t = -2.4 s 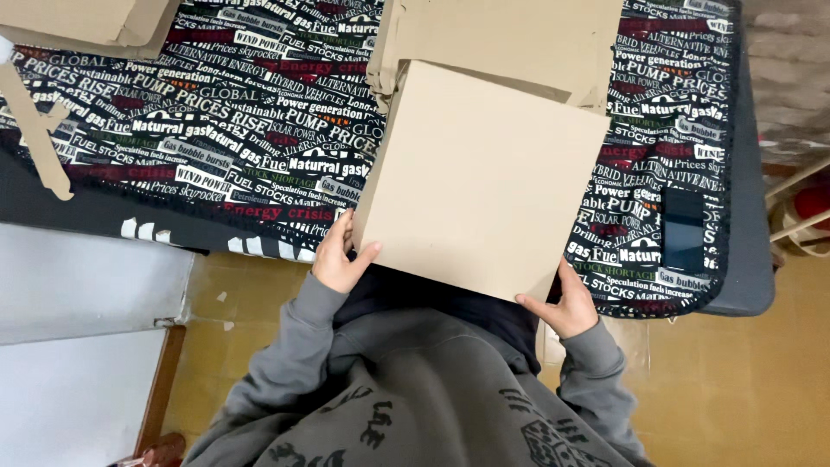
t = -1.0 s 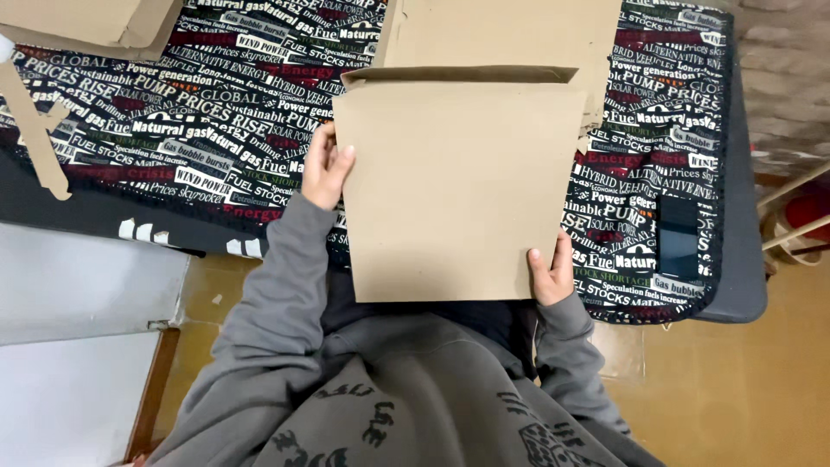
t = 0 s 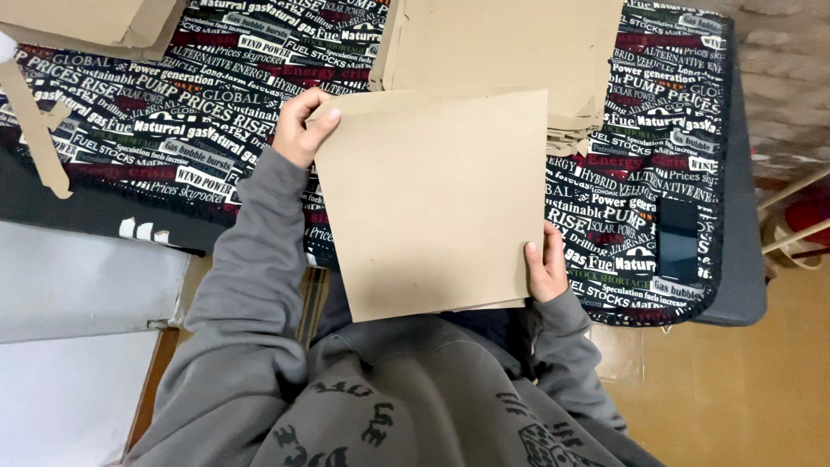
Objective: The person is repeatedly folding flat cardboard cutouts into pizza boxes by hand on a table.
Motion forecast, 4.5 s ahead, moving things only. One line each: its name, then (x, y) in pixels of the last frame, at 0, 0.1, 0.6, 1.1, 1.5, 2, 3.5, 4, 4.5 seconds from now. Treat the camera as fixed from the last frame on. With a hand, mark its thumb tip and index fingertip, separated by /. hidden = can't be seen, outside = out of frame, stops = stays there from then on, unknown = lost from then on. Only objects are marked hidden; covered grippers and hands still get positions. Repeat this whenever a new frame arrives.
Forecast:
closed cardboard pizza box: (437, 204) (437, 202) (422, 217) (423, 220) (426, 174) (421, 167) (424, 163) stops
left hand: (342, 113)/(338, 116) (342, 109)/(336, 116) (331, 112)/(333, 112) (344, 133)/(343, 124) (318, 127)/(300, 124) (442, 256)/(454, 228) (442, 268)/(463, 234) (411, 303)/(400, 262) (394, 276)/(387, 256)
right hand: (537, 243)/(540, 217) (536, 242)/(540, 215) (521, 255)/(518, 243) (532, 243)/(535, 212) (526, 236)/(520, 210) (528, 224)/(504, 202) (512, 205)/(540, 178) (506, 204)/(505, 190) (454, 240)/(475, 201)

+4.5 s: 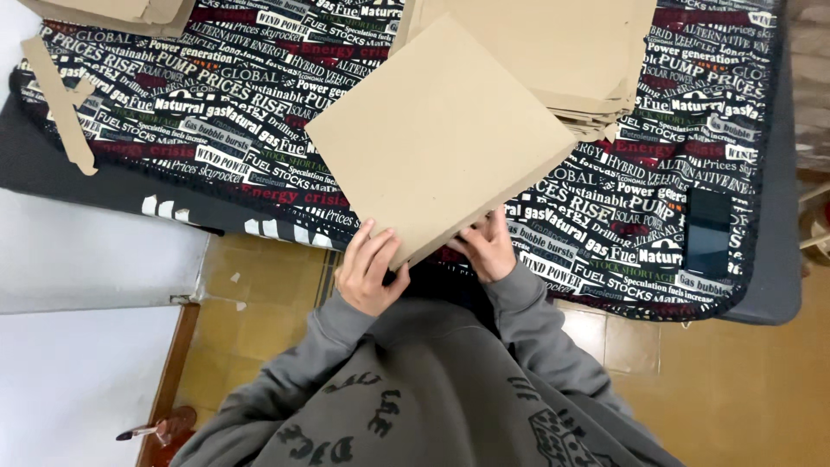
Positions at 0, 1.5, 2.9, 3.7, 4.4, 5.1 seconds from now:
closed cardboard pizza box: (437, 140) (416, 136) (391, 113) outside outside outside
left hand: (407, 260)/(400, 239) (405, 257)/(401, 236) (379, 224)/(365, 207) (145, 8)/(100, 49) (313, 8)/(309, 4) (420, 93)/(427, 92)
right hand: (469, 225)/(493, 185) (403, 266)/(414, 225) (407, 244)/(418, 215) (463, 223)/(460, 204) (456, 228)/(455, 211) (475, 221)/(492, 189)

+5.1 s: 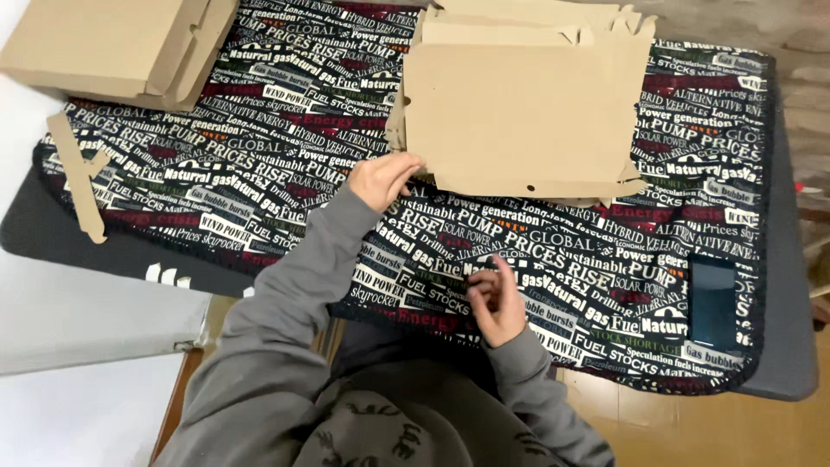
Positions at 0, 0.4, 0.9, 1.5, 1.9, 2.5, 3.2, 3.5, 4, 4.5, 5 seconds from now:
cardboard pizza box lid: (519, 114) (492, 164) (494, 190) (492, 196) (466, 207) (487, 280) (482, 284) (479, 284) (483, 281) (481, 288) (438, 218)
left hand: (417, 170)/(423, 168) (395, 262)/(404, 262) (415, 286)/(414, 282) (420, 296)/(413, 294) (381, 295)/(382, 293) (351, 330)/(352, 328) (359, 329)/(360, 328) (360, 329)/(361, 328) (360, 331)/(363, 328) (364, 331)/(367, 329) (345, 312)/(345, 312)
right hand: (474, 290)/(490, 258) (501, 247)/(511, 240) (494, 277)/(508, 276) (486, 291)/(496, 287) (496, 315)/(503, 283) (623, 244)/(612, 219) (632, 235)/(608, 215) (625, 227)/(604, 211) (629, 224)/(611, 209) (617, 221)/(601, 219) (639, 227)/(640, 211)

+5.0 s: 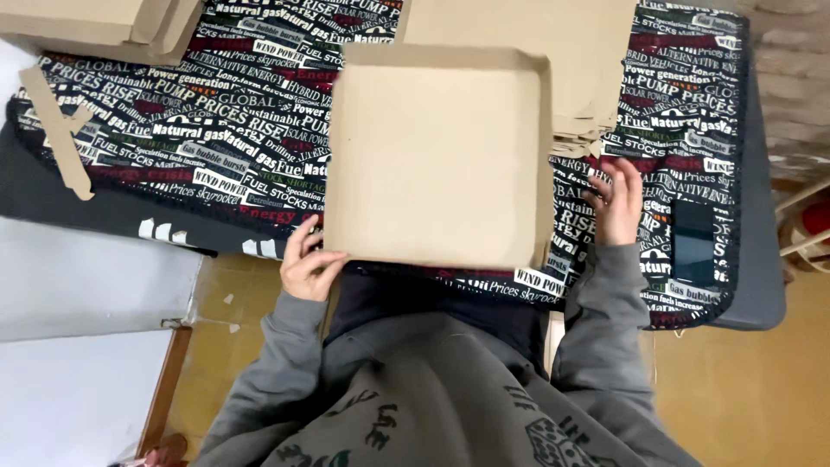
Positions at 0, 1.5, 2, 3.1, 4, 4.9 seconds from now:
cardboard pizza box lid: (438, 158) (243, 122) stops
cardboard pizza box base: (519, 29) (517, 47) (486, 128) (455, 139) (436, 138) (448, 138)
left hand: (347, 256)/(347, 255) (416, 106)/(420, 106) (402, 220)/(409, 219) (361, 202)/(356, 202) (479, 265)/(471, 269) (476, 268)/(467, 250)
right hand: (627, 172)/(627, 159) (549, 210)/(558, 193) (517, 212)/(524, 205) (536, 246)/(540, 231) (506, 237)/(503, 217) (475, 254)/(487, 238)

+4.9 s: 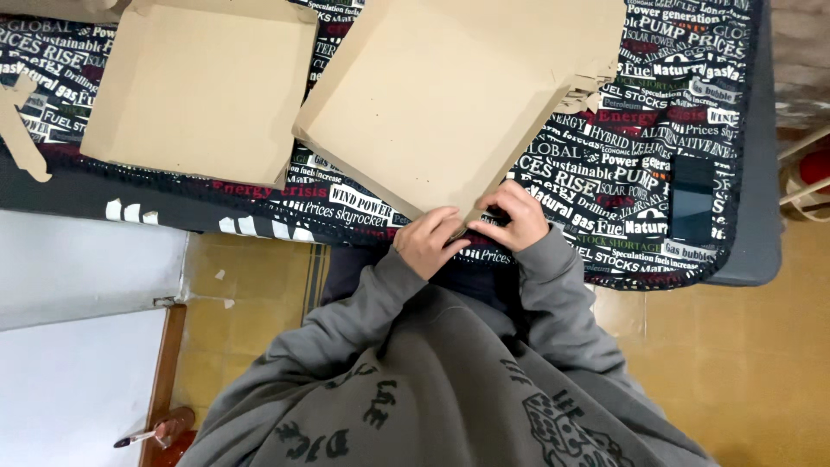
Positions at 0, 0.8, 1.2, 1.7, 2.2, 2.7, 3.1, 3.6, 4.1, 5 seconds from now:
cardboard pizza box lid: (204, 91) (204, 91) (204, 91) (204, 91) (204, 91) (218, 64) (401, 87) (486, 115) (457, 129) (445, 99)
cardboard pizza box base: (434, 97) (484, 188) (468, 180) (438, 116) (442, 113) (441, 118) (478, 173) (478, 173) (446, 115) (445, 107)
left hand: (469, 237)/(459, 219) (375, 272)/(378, 265) (366, 255)/(365, 250) (348, 223)/(351, 224) (322, 190)/(303, 159) (294, 165)/(283, 164) (344, 267)/(349, 239) (366, 192)/(369, 172) (353, 204)/(332, 188) (368, 104)/(344, 87)
right hand: (468, 223)/(480, 205) (628, 154)/(591, 129) (585, 141)/(583, 119) (550, 179)/(550, 147) (526, 184)/(534, 153) (523, 203)/(529, 177) (581, 203)/(546, 179) (561, 206)/(559, 197) (512, 240)/(536, 187) (518, 156)/(545, 120)

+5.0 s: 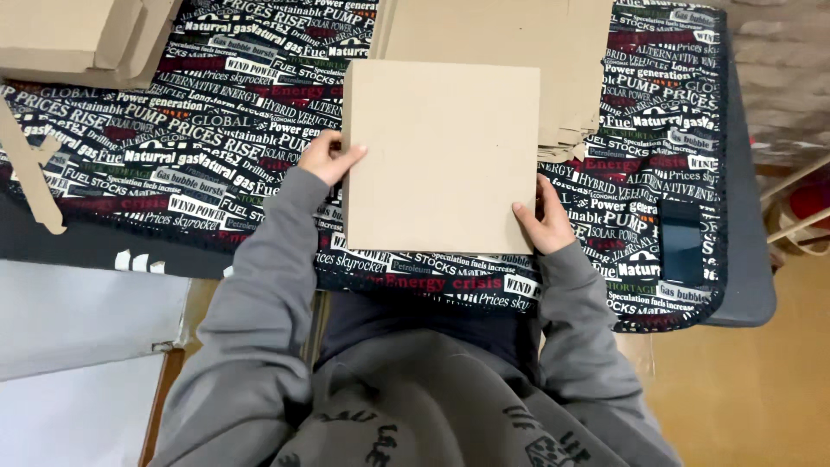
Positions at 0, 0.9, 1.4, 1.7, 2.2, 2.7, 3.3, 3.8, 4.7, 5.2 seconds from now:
cardboard pizza box lid: (442, 156) (445, 146) (442, 152) (438, 165) (437, 187) (433, 188) (431, 187) (453, 155) (440, 177) (434, 176)
cardboard pizza box base: (442, 161) (445, 154) (442, 160) (437, 173) (436, 193) (432, 194) (431, 193) (453, 162) (438, 184) (434, 182)
left hand: (370, 160)/(348, 144) (355, 64)/(349, 62) (347, 52)/(344, 40) (339, 57)/(354, 48) (339, 98)/(358, 134) (339, 100)/(342, 116) (309, 94)/(338, 105) (352, 201)/(345, 162) (330, 231)/(324, 181) (294, 209)/(309, 199)
right hand: (512, 206)/(536, 172) (531, 183)/(533, 171) (537, 185)/(536, 174) (537, 196)/(534, 182) (535, 202)/(529, 183) (529, 201)/(527, 184) (529, 200)/(526, 185) (539, 205)/(539, 191) (556, 121)/(552, 116) (560, 117)/(559, 102)

